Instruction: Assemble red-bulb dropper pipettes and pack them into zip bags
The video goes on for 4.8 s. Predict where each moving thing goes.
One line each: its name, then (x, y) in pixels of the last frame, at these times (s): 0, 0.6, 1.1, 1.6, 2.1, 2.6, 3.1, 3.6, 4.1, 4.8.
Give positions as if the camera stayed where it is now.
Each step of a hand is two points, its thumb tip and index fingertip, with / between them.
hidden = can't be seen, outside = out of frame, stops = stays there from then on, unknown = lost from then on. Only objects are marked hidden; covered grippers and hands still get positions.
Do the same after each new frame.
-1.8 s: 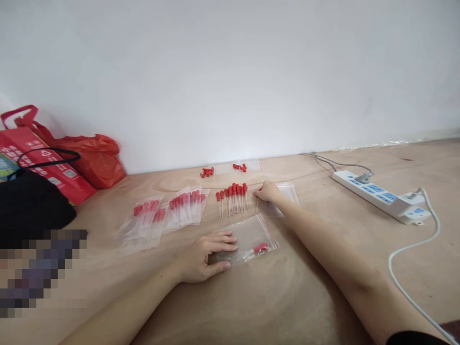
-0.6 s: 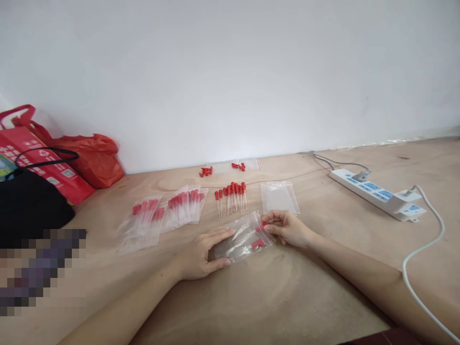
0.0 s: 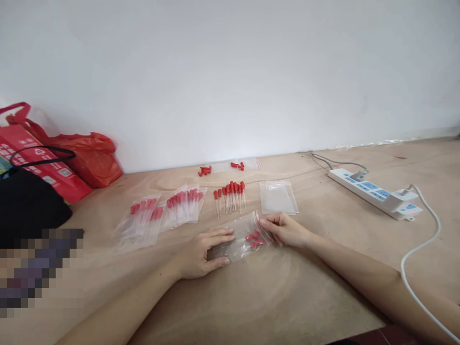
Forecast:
red-bulb dropper pipette: hidden (243, 192) (247, 189) (272, 206) (278, 206) (257, 222) (243, 234) stops
red-bulb dropper pipette: hidden hidden hidden hidden hidden hidden hidden (241, 194) (249, 191) (260, 212)
left hand: (229, 262)/(237, 239) (228, 262)/(237, 243) (228, 262)/(237, 244) (228, 261)/(237, 243) (228, 261)/(237, 245) (228, 260)/(235, 228) (228, 260)/(236, 230) (229, 261)/(238, 242) (229, 261)/(237, 237) (228, 259)/(234, 226)
right hand: (258, 223)/(262, 237) (255, 209)/(258, 204) (246, 191)/(250, 180) (274, 200)/(277, 197) (286, 194)/(289, 195) (266, 213)/(271, 212) (254, 227)/(249, 234) (249, 189)/(248, 188) (248, 185)/(248, 187) (267, 203)/(272, 202)

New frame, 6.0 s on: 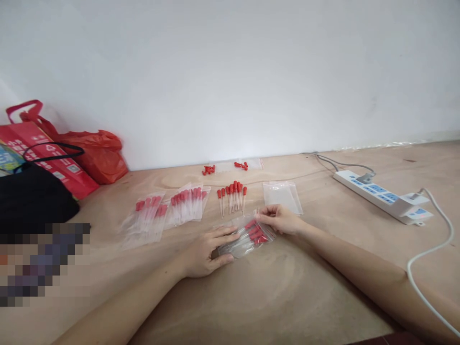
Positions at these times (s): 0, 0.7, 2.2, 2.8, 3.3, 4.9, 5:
clear zip bag: (246, 237) (246, 235) (246, 234) (246, 234) (246, 234) (159, 213) (162, 213)
red-bulb dropper pipette: (244, 197) (244, 195) (250, 222) (245, 226) (244, 223) hidden hidden
left hand: (232, 258)/(242, 237) (232, 259)/(242, 237) (232, 257)/(241, 228) (233, 256)/(241, 229) (232, 257)/(242, 233) (169, 206)/(158, 200) (168, 206)/(153, 195)
right hand: (255, 215)/(260, 221) (244, 190)/(246, 190) (258, 214)/(262, 214) (252, 214)/(258, 218) (255, 217)/(254, 220) (271, 212)/(272, 208) (268, 215)/(269, 210)

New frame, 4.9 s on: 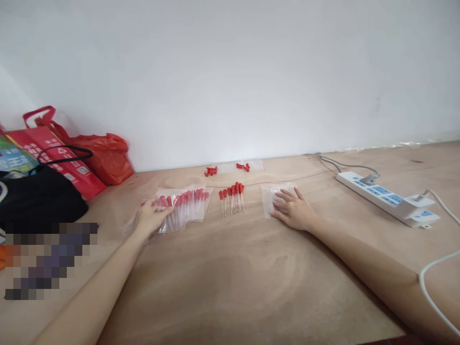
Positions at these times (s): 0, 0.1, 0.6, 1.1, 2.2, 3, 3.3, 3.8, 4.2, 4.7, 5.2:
clear zip bag: (277, 199) (273, 203) (255, 226) (238, 239) (248, 233) stops
red-bulb dropper pipette: hidden hidden hidden hidden (275, 207) (254, 227) (251, 229) (250, 234) stops
red-bulb dropper pipette: hidden hidden hidden hidden hidden hidden hidden hidden hidden (240, 193) (277, 198)
left hand: (173, 207)/(162, 200) (171, 206)/(157, 196) (246, 244)/(251, 226) (222, 247)/(235, 236) (235, 253)/(243, 238) (235, 252)/(240, 228) (235, 251)/(241, 230) (233, 249)/(241, 232) (231, 245)/(237, 236) (231, 247)/(237, 241) (231, 247)/(239, 235)
right hand: (272, 213)/(274, 209) (270, 216)/(271, 211) (250, 236)/(244, 225) (247, 185)/(244, 185) (286, 190)/(288, 193) (265, 224)/(267, 219) (262, 227)/(264, 223) (265, 232)/(264, 231) (262, 201)/(260, 201) (237, 186)/(238, 188) (287, 179)/(290, 183)

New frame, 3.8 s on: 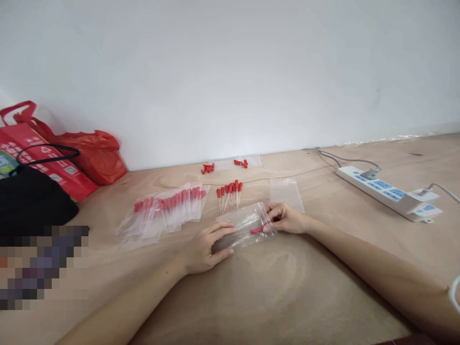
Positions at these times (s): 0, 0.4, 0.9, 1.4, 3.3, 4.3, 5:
red-bulb dropper pipette: hidden hidden (238, 191) (276, 195) (249, 236) stops
red-bulb dropper pipette: hidden hidden hidden hidden (254, 189) (261, 210) (247, 225)
left hand: (231, 251)/(239, 232) (229, 246)/(235, 236) (229, 248)/(235, 241) (229, 248)/(238, 235) (230, 248)/(239, 234) (230, 247)/(236, 228) (230, 246)/(236, 225)
right hand: (264, 232)/(263, 230) (261, 199)/(259, 198) (234, 183)/(236, 185) (287, 176)/(290, 179) (256, 185)/(255, 172) (264, 208)/(264, 205) (259, 217)/(255, 219)

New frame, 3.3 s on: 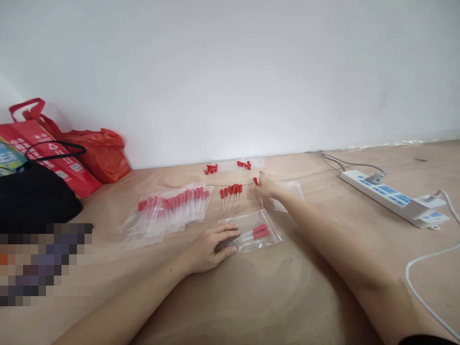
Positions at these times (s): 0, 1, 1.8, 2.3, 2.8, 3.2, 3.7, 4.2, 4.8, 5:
red-bulb dropper pipette: (258, 190) (266, 212) (252, 226) (250, 227) (250, 227) (250, 227) (250, 227) (250, 227) hidden hidden
red-bulb dropper pipette: hidden hidden hidden (241, 194) (242, 194) (244, 194) (255, 195) (285, 203) (253, 224) (251, 224)
left hand: (235, 249)/(243, 235) (235, 247)/(240, 228) (235, 246)/(241, 226) (235, 248)/(243, 233) (236, 249)/(243, 234) (236, 248)/(243, 234) (235, 247)/(243, 233) (235, 247)/(242, 233) (235, 246)/(240, 225) (235, 246)/(240, 225)
right hand: (260, 186)/(259, 173) (269, 209)/(268, 206) (263, 218)/(259, 220) (242, 188)/(243, 188) unknown

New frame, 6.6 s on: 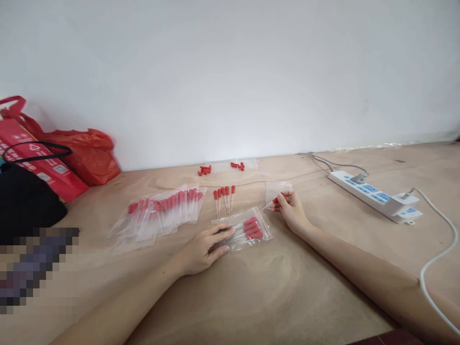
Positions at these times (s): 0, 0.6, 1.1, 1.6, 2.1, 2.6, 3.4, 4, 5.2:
clear zip bag: (241, 229) (242, 230) (241, 230) (241, 230) (241, 230) (240, 230) (197, 217) (166, 207) (165, 209)
clear zip bag: hidden hidden hidden hidden hidden hidden (282, 197) (279, 197) (235, 252)
red-bulb dropper pipette: (269, 205) (271, 206) (249, 218) (242, 223) (241, 225) hidden hidden hidden hidden
left hand: (227, 247)/(238, 233) (227, 247)/(237, 234) (227, 247)/(235, 227) (227, 247)/(234, 227) (227, 246)/(239, 233) (227, 244)/(236, 229) (204, 216)/(202, 206) (170, 200)/(151, 186) (215, 220)/(216, 218)
right hand: (280, 192)/(284, 194) (279, 193)/(284, 196) (258, 214)/(262, 213) (255, 219)/(258, 220) (254, 221)/(259, 228) (253, 221)/(257, 224) (261, 207)/(260, 206) (273, 211)/(274, 208) (232, 209)/(234, 211)

